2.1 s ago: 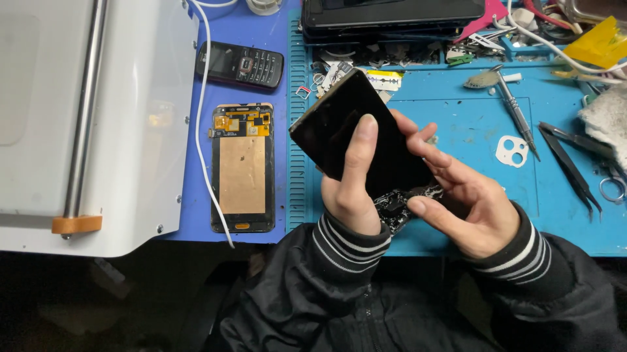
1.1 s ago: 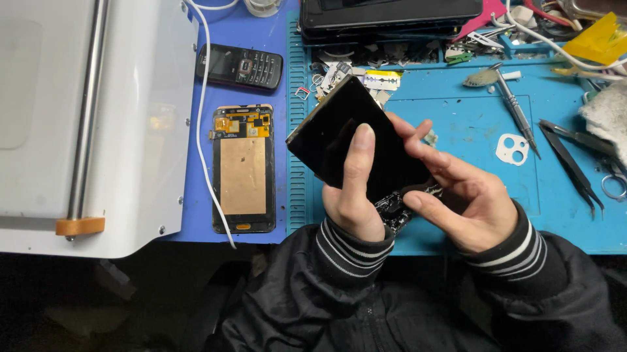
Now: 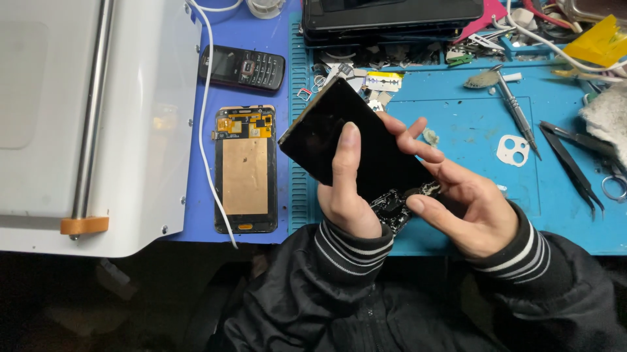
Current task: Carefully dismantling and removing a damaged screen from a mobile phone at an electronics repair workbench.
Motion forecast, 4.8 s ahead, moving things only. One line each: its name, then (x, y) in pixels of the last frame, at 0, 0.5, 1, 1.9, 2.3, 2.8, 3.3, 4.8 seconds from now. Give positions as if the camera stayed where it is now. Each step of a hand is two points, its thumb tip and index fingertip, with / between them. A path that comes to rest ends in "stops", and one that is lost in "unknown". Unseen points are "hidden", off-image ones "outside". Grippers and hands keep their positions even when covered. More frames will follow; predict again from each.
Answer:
left hand: (351, 133)/(390, 117) (353, 131)/(394, 119) (373, 148)/(399, 123) (372, 149)/(392, 115) (350, 143)/(389, 120) (354, 148)/(388, 122) (367, 154)/(397, 123) (370, 144)/(413, 120)
right hand: (416, 208)/(403, 151) (412, 202)/(404, 148) (407, 197)/(407, 147) (414, 208)/(411, 143) (401, 216)/(403, 145) (396, 215)/(400, 149) (400, 202)/(404, 149) (410, 216)/(411, 142)

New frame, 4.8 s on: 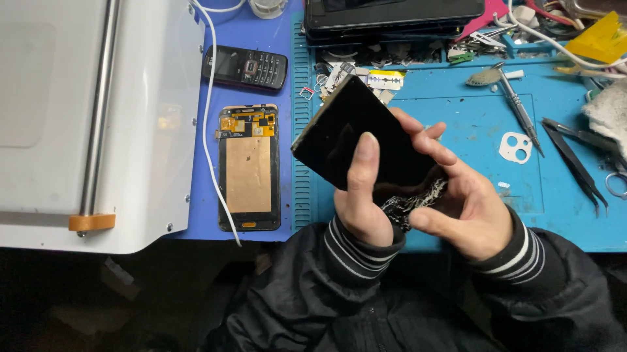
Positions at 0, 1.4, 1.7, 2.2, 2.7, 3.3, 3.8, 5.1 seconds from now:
black phone screen with damaged end: (368, 151) (371, 154) (369, 146) (509, 105) (509, 119) (498, 125) (481, 135) (473, 140)
left hand: (369, 144)/(411, 121) (373, 153)/(411, 125) (352, 133)/(417, 123) (441, 148)/(435, 110) (470, 161)/(446, 158) (458, 169)/(429, 127) (431, 154)/(433, 145) (432, 162)/(434, 162)
right hand: (410, 216)/(410, 142) (396, 208)/(411, 147) (406, 227)/(413, 141) (486, 159)/(494, 124) (479, 168)/(483, 139) (473, 170)/(477, 138) (466, 168)/(466, 141) (478, 165)/(478, 161)

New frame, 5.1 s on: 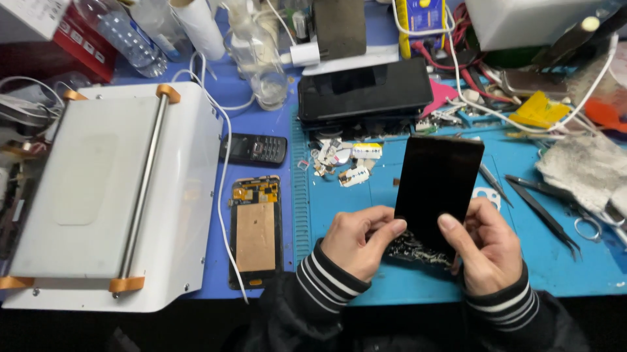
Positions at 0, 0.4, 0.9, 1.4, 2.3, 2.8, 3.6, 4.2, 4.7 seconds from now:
black phone screen with damaged end: (435, 203) (440, 203) (449, 198) (434, 202) (446, 199) (435, 203) (435, 205) (445, 199) (417, 214)
left hand: (400, 225)/(404, 224) (422, 231)/(396, 239) (398, 224)/(410, 222) (406, 234)/(408, 235) (411, 241)/(412, 230) (402, 239)/(411, 234) (414, 253)/(416, 247) (420, 267)/(421, 246) (435, 242)/(434, 197)
right hand: (448, 224)/(448, 220) (448, 231)/(453, 225) (454, 228)/(460, 222) (448, 230)/(454, 223) (454, 228)/(458, 221) (451, 228)/(457, 220) (456, 225)/(459, 216) (461, 223)/(466, 215) (451, 230)/(471, 199)

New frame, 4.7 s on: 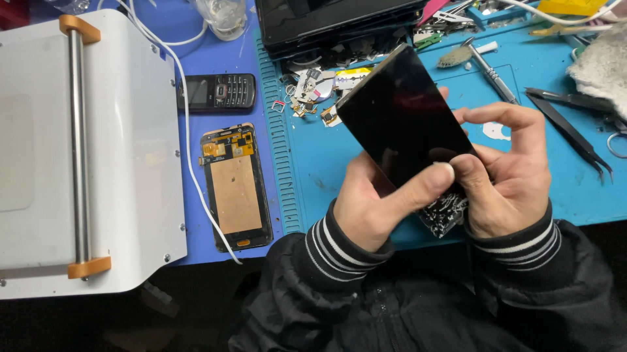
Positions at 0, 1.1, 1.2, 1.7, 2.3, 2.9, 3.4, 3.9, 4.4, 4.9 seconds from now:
black phone screen with damaged end: (415, 141) (364, 161) (359, 161) stops
left hand: (437, 175)/(437, 116) (386, 140)/(362, 110) (389, 143)/(362, 110) (384, 140)/(360, 109) (383, 143)/(356, 112) (385, 146)/(357, 113) (382, 144)/(357, 113) stops
right hand: (457, 157)/(485, 114) (423, 185)/(407, 167) (430, 179)/(407, 162) (424, 180)/(401, 166) (428, 176)/(397, 161) (419, 188)/(398, 167) (425, 182)/(397, 155) (426, 184)/(392, 159) (423, 185)/(390, 154) (426, 181)/(395, 158)

